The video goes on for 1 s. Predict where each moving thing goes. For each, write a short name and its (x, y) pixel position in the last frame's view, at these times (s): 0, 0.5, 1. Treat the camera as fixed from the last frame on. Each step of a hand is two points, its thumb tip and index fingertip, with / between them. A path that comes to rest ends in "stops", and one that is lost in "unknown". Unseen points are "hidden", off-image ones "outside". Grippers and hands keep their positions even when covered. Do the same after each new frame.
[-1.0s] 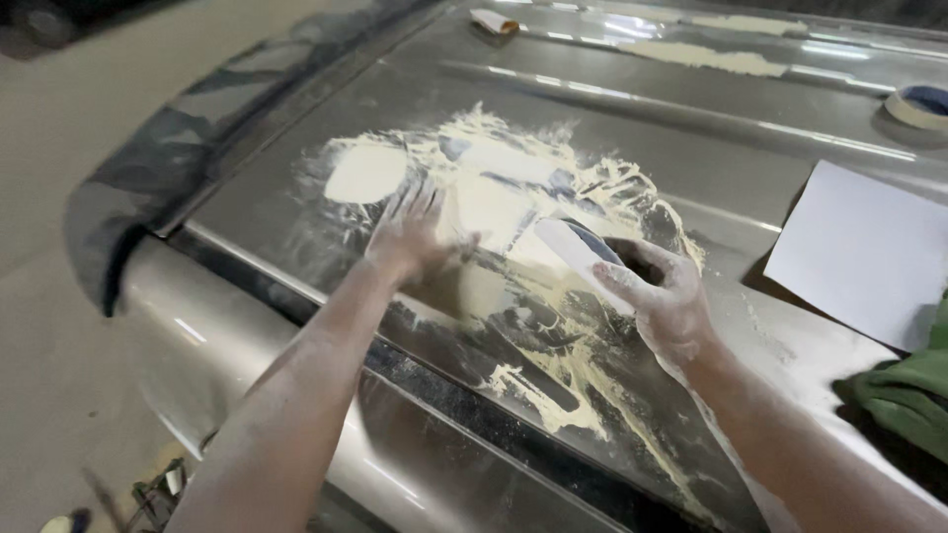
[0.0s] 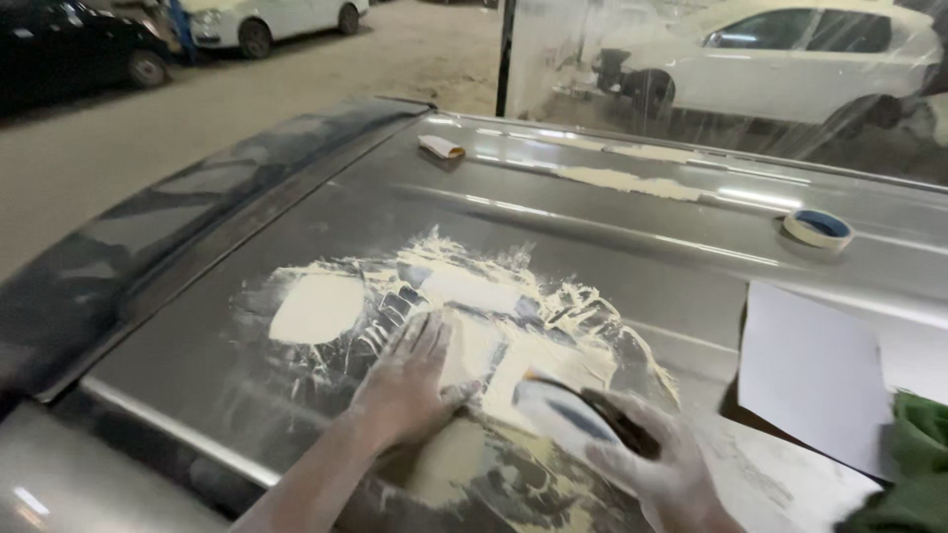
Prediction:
sanding block with white sandpaper: (572, 419) (585, 329) (569, 316)
left hand: (485, 382)/(448, 315) (608, 438)/(567, 362) (580, 439)/(562, 407)
right hand: (595, 448)/(591, 401) (604, 338)/(594, 323) (581, 332)/(580, 313)

